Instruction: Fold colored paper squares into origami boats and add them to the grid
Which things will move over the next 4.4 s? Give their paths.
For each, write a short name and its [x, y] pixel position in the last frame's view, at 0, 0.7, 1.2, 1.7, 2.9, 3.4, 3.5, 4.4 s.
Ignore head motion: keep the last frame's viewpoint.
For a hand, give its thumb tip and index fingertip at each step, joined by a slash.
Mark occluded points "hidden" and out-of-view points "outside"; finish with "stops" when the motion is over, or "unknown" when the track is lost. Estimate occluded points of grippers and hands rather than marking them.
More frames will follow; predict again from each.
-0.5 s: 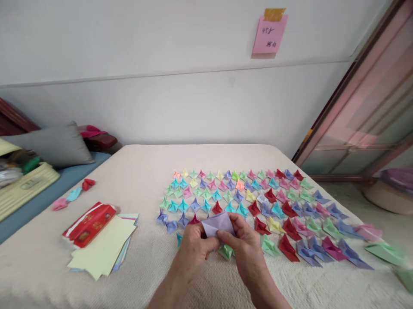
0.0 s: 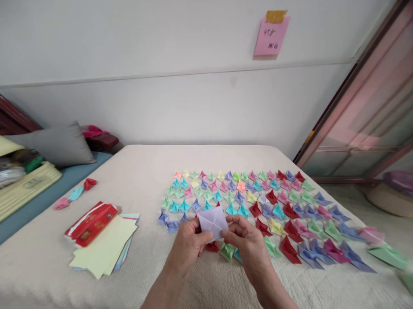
lavender origami paper: [213, 222] [216, 228] [224, 256] [220, 234] [214, 234] stops
left hand: [214, 232]/[216, 233] [205, 225]/[204, 213] [211, 244]/[217, 226] [217, 235]/[218, 231] [213, 232]/[211, 223] [214, 227]/[209, 223] [213, 226]/[208, 224] [218, 231]/[214, 232]
right hand: [221, 228]/[226, 221] [228, 226]/[228, 210] [222, 242]/[218, 235] [220, 236]/[220, 237] [226, 238]/[219, 233] [223, 239]/[215, 232] [223, 240]/[214, 234] [215, 234]/[217, 239]

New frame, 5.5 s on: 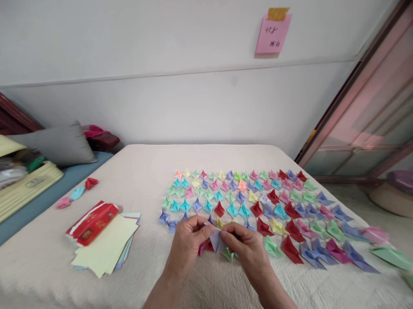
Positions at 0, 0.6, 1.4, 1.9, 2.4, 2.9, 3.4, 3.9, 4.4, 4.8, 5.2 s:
lavender origami paper: [216, 238] [216, 238] [214, 230] [213, 228] [212, 228] [213, 225] [215, 226] [221, 232] [221, 236] [221, 239] [218, 235]
left hand: [215, 223]/[212, 232] [221, 230]/[215, 235] [227, 237]/[226, 238] [224, 233]/[224, 236] [220, 232]/[220, 236] [214, 226]/[217, 227] [215, 228]/[218, 236] [217, 223]/[215, 240] [220, 235]/[214, 236] [219, 234]/[208, 237] [217, 233]/[210, 228]
right hand: [220, 230]/[221, 240] [219, 232]/[220, 242] [221, 229]/[222, 232] [223, 230]/[226, 234] [226, 230]/[229, 238] [230, 227]/[230, 223] [225, 232]/[228, 240] [224, 229]/[228, 241] [226, 233]/[227, 240] [224, 229]/[232, 239] [221, 227]/[228, 226]

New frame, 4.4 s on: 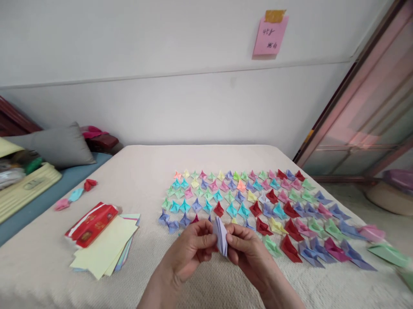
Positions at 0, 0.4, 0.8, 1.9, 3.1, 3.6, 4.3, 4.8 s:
left hand: [220, 235]/[214, 236] [219, 234]/[208, 237] [217, 233]/[209, 228] [217, 232]/[217, 232] [215, 229]/[215, 224] [215, 229]/[214, 220] [210, 221]/[211, 214] [215, 222]/[211, 233]
right hand: [225, 233]/[227, 240] [223, 229]/[232, 239] [221, 227]/[228, 226] [224, 234]/[224, 235] [225, 229]/[220, 230] [220, 234]/[227, 236] [217, 238]/[224, 239] [222, 229]/[227, 235]

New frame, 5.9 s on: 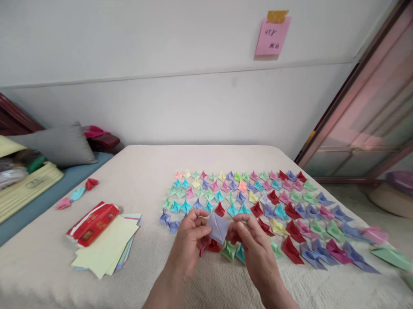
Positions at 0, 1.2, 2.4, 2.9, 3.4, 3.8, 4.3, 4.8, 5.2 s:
lavender origami paper: [219, 227] [224, 240] [220, 233] [222, 236] [219, 241] [217, 241] [219, 236] [218, 239] [217, 235]
left hand: [213, 226]/[208, 217] [220, 236]/[222, 235] [221, 233]/[221, 230] [218, 232]/[224, 231] [216, 232]/[218, 235] [213, 233]/[217, 234] [222, 233]/[218, 231] [216, 224]/[215, 238] [225, 231]/[219, 238]
right hand: [232, 223]/[232, 221] [226, 236]/[227, 238] [222, 233]/[221, 238] [225, 232]/[227, 245] [221, 235]/[222, 245] [220, 237]/[224, 248] [222, 234]/[225, 246] [221, 237]/[221, 245] [221, 234]/[222, 247]

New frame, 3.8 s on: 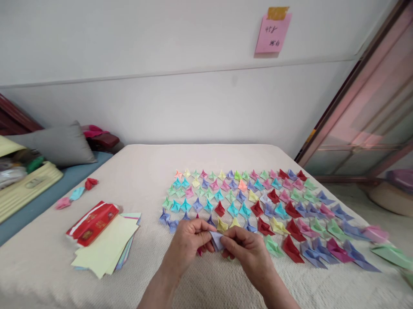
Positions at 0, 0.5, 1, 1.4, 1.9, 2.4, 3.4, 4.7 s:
lavender origami paper: [217, 240] [219, 235] [218, 239] [217, 234] [218, 235] [218, 235] [220, 229] [220, 238]
left hand: [213, 232]/[217, 233] [222, 232]/[218, 230] [216, 224]/[215, 237] [225, 231]/[219, 238] [218, 226]/[213, 234] [214, 220]/[215, 231] [218, 233]/[215, 243] [220, 234]/[213, 236]
right hand: [220, 236]/[224, 248] [222, 233]/[225, 245] [221, 236]/[221, 245] [221, 234]/[222, 246] [221, 232]/[217, 242] [223, 229]/[226, 247] [224, 232]/[226, 238] [221, 236]/[230, 245]

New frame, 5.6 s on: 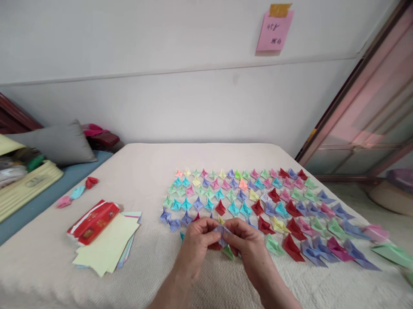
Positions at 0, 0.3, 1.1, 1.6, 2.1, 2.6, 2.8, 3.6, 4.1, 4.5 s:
lavender origami paper: [221, 234] [223, 234] [222, 234] [223, 231] [220, 233] [221, 232] [221, 232] [220, 234] [220, 221] [221, 237]
left hand: [223, 233]/[223, 232] [224, 233]/[223, 231] [221, 232]/[219, 231] [222, 234]/[223, 229] [220, 236]/[220, 235] [220, 236]/[221, 234] [221, 233]/[222, 234] [218, 226]/[216, 219] [221, 223]/[213, 213] [217, 235]/[217, 214]
right hand: [221, 231]/[224, 231] [225, 232]/[226, 230] [227, 236]/[225, 236] [223, 234]/[228, 234] [220, 235]/[227, 233] [223, 236]/[230, 241] [222, 235]/[227, 240] [220, 237]/[232, 235] [226, 225]/[234, 234] [223, 238]/[220, 228]

